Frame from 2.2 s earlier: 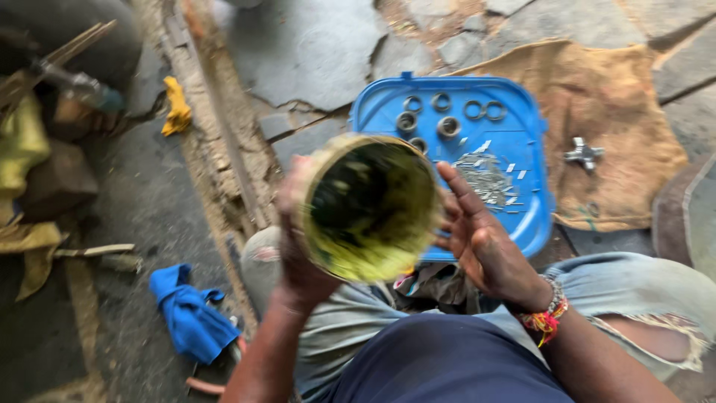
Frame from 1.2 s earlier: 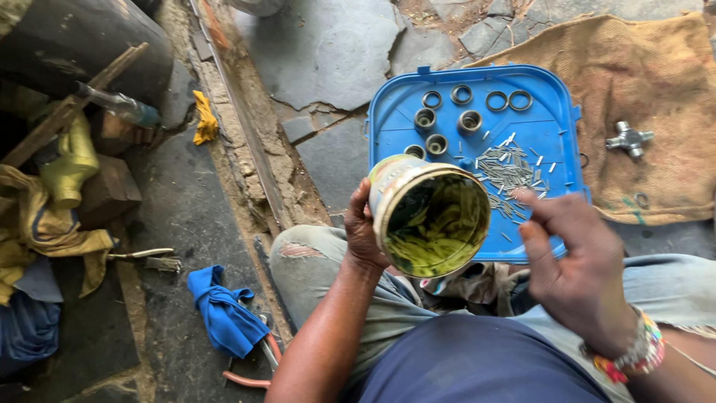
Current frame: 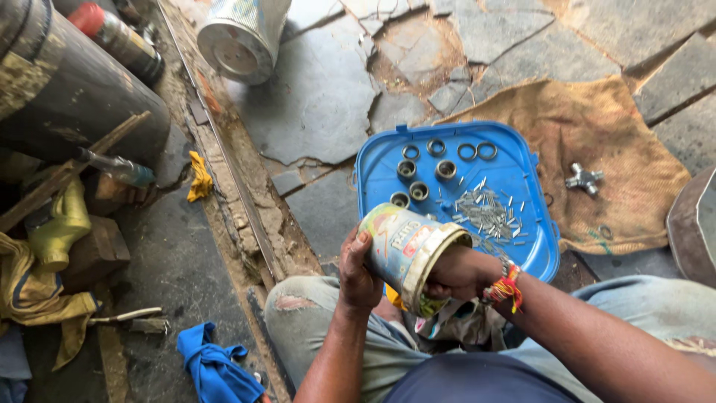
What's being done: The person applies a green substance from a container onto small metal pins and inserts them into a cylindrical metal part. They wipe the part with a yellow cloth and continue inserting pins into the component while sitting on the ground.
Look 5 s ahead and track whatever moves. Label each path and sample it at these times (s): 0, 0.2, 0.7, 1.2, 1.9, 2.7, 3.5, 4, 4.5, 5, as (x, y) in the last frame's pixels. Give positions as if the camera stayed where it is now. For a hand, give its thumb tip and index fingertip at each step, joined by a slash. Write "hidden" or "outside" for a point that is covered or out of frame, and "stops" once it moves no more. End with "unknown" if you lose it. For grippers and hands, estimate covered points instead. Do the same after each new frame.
grease can: (412, 253) (402, 245) (351, 211) (355, 212) (359, 213) (358, 211) (360, 211) (360, 210) (364, 212) (370, 219)
left hand: (364, 235)/(386, 215) (347, 227)/(373, 211) (296, 215)/(326, 195) (307, 212)/(330, 199) (313, 213)/(334, 202) (314, 214)/(334, 201) (315, 214)/(334, 203) (314, 215)/(333, 204) (313, 214)/(336, 200) (317, 214)/(345, 199)
right hand: (413, 271)/(416, 281) (418, 267)/(417, 279) (498, 185)/(472, 175) (534, 152)/(523, 151) (521, 144)/(504, 156) (519, 166)/(504, 146) (521, 177)/(501, 158) (530, 181)/(506, 163) (483, 187)/(465, 166) (411, 215)/(384, 205)

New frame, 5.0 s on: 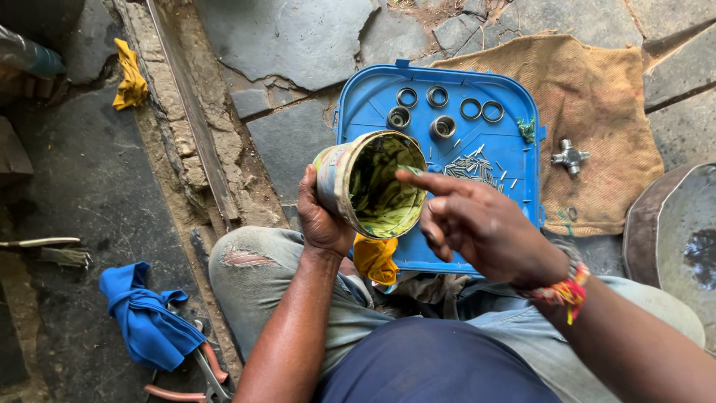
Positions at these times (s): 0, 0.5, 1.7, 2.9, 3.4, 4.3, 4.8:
grease can: (370, 184) (373, 190) (374, 183) (357, 170) (361, 174) (388, 204) (391, 211)
left hand: (306, 166)/(343, 152) (310, 172)/(344, 158) (310, 171)/(343, 155) (301, 164)/(326, 149) (300, 167)/(331, 150) (325, 175)/(363, 162) (327, 178)/(365, 164)
right hand: (437, 204)/(400, 178) (422, 204)/(391, 176) (457, 201)/(425, 186) (546, 167)/(530, 137) (528, 170)/(521, 143) (402, 248)/(414, 252) (392, 259)/(383, 248)

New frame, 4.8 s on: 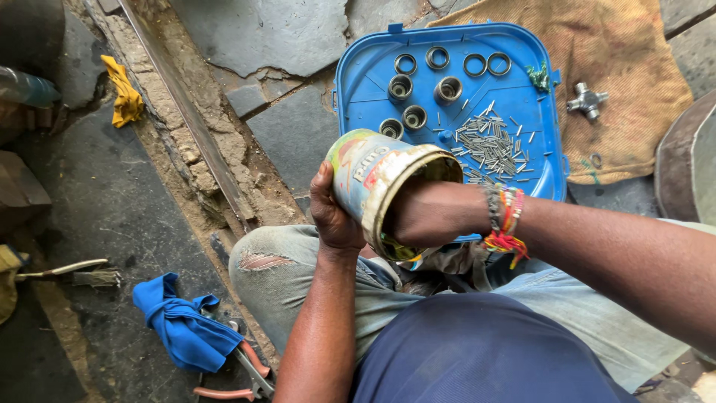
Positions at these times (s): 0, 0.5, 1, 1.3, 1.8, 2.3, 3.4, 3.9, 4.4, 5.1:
grease can: (392, 188) (361, 161) (352, 149) (354, 145) (352, 144) (355, 148) (371, 139) (481, 168) (384, 130) (89, 211)
left hand: (320, 164)/(357, 144) (293, 163)/(320, 141) (289, 153)/(313, 132) (293, 148)/(317, 130) (291, 149)/(317, 131) (292, 151)/(316, 131) (306, 152)/(346, 125) (461, 230)/(406, 139) (400, 195)/(333, 138) (148, 215)/(76, 242)
right hand: (400, 237)/(390, 228) (502, 171)/(472, 164) (537, 134)/(558, 78) (515, 123)/(527, 80) (519, 137)/(531, 88) (528, 113)/(531, 88) (559, 86)/(536, 68) (584, 118)/(476, 111) (595, 121)/(476, 98) (664, 103)/(578, 102)

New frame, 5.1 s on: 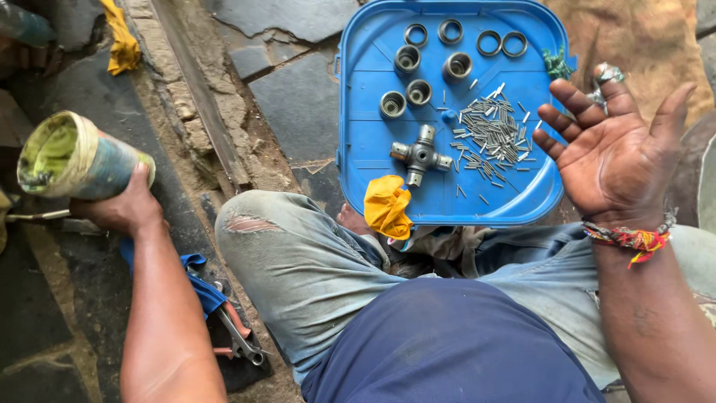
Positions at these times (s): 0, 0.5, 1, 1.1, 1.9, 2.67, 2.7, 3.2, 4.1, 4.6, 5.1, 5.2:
grease can: (83, 159) (70, 176) stops
stained yellow rag: (121, 43) (121, 43) (121, 43) (121, 43) (122, 4) (572, 157) (575, 163) (580, 248) (546, 216) (480, 181) (516, 211) (519, 218)
left hand: (143, 170)/(71, 189) (134, 191)/(87, 204) (183, 180)/(175, 174) (169, 123)/(167, 120) (127, 24)/(119, 23) (496, 189)/(513, 163) (497, 197)/(517, 166) (483, 217)/(474, 210) (488, 216)/(505, 179) (422, 164)/(437, 156) (447, 174)/(462, 163) (451, 177)/(465, 162)
right hand: (694, 99)/(598, 89) (601, 90)/(571, 83) unknown

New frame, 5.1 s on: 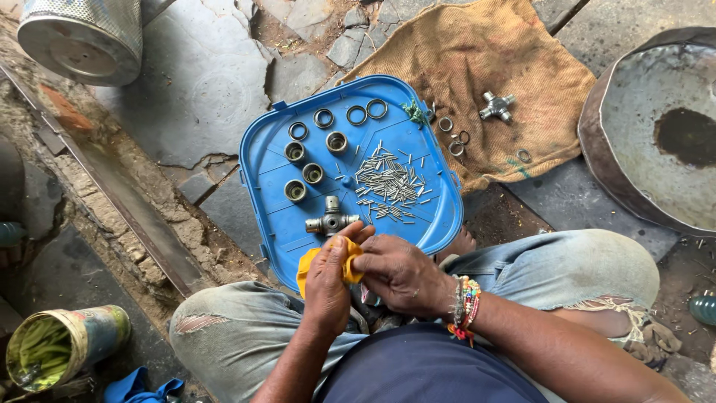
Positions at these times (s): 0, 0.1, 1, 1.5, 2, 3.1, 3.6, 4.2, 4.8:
stained yellow rag: (350, 261) (354, 266) (369, 251) (368, 276) (346, 243) (382, 233) (535, 129) (478, 167) (478, 167)
metal bearing cup: (294, 190) (294, 190) (294, 190) (294, 190) (294, 190) (294, 190) (294, 190) (302, 192) (280, 179)
left hand: (336, 240)/(357, 224) (338, 242)/(358, 222) (375, 271)/(359, 244) (359, 258)/(376, 262) (340, 253)/(343, 228) (348, 240)/(321, 205) (312, 194)/(292, 166) (311, 206)/(298, 182) (295, 188)/(285, 173)
right hand: (361, 280)/(355, 269) (361, 287)/(358, 276) (372, 243)/(355, 259) (370, 284)/(363, 271) (364, 271)/(342, 232) (393, 232)/(384, 220) (535, 119)/(547, 111) (466, 136)/(470, 120) (397, 195)/(402, 186)

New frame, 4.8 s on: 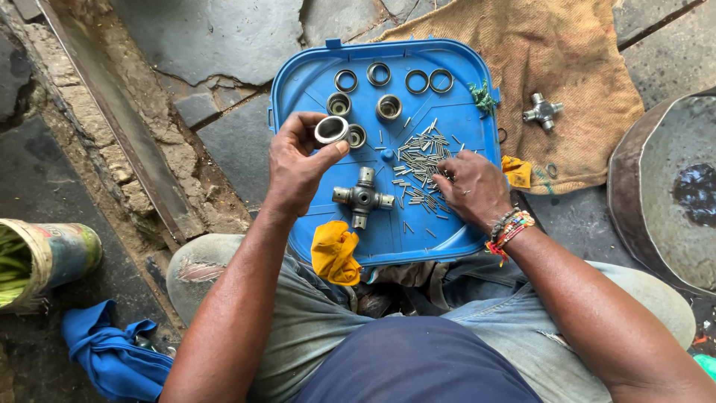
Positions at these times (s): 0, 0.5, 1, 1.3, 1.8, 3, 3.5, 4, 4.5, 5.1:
bright yellow cloth: (335, 253) (335, 253) (335, 253) (335, 253) (335, 253) (465, 196) (434, 174) (340, 150) (348, 170) (348, 170)
metal bearing cup: (331, 131) (396, 132) (395, 150) (386, 145) (361, 139) hidden hidden hidden (346, 123) (371, 125)
left hand: (342, 146)/(331, 123) (355, 111)/(393, 133) (383, 117)/(412, 144) (377, 115)/(404, 141) (356, 110)/(375, 132) (458, 213)/(471, 189) (426, 172)/(426, 171) (345, 143)/(322, 134) (341, 121)/(349, 110) (350, 110)/(383, 134)
right hand: (435, 179)/(441, 170) (427, 180)/(434, 169) (429, 174)/(438, 173) (429, 173)/(434, 166) (418, 184)/(422, 171) (423, 178)/(416, 158) (438, 173)/(433, 149) (514, 132)/(505, 97) (507, 139)/(494, 104) (509, 138)/(492, 121)

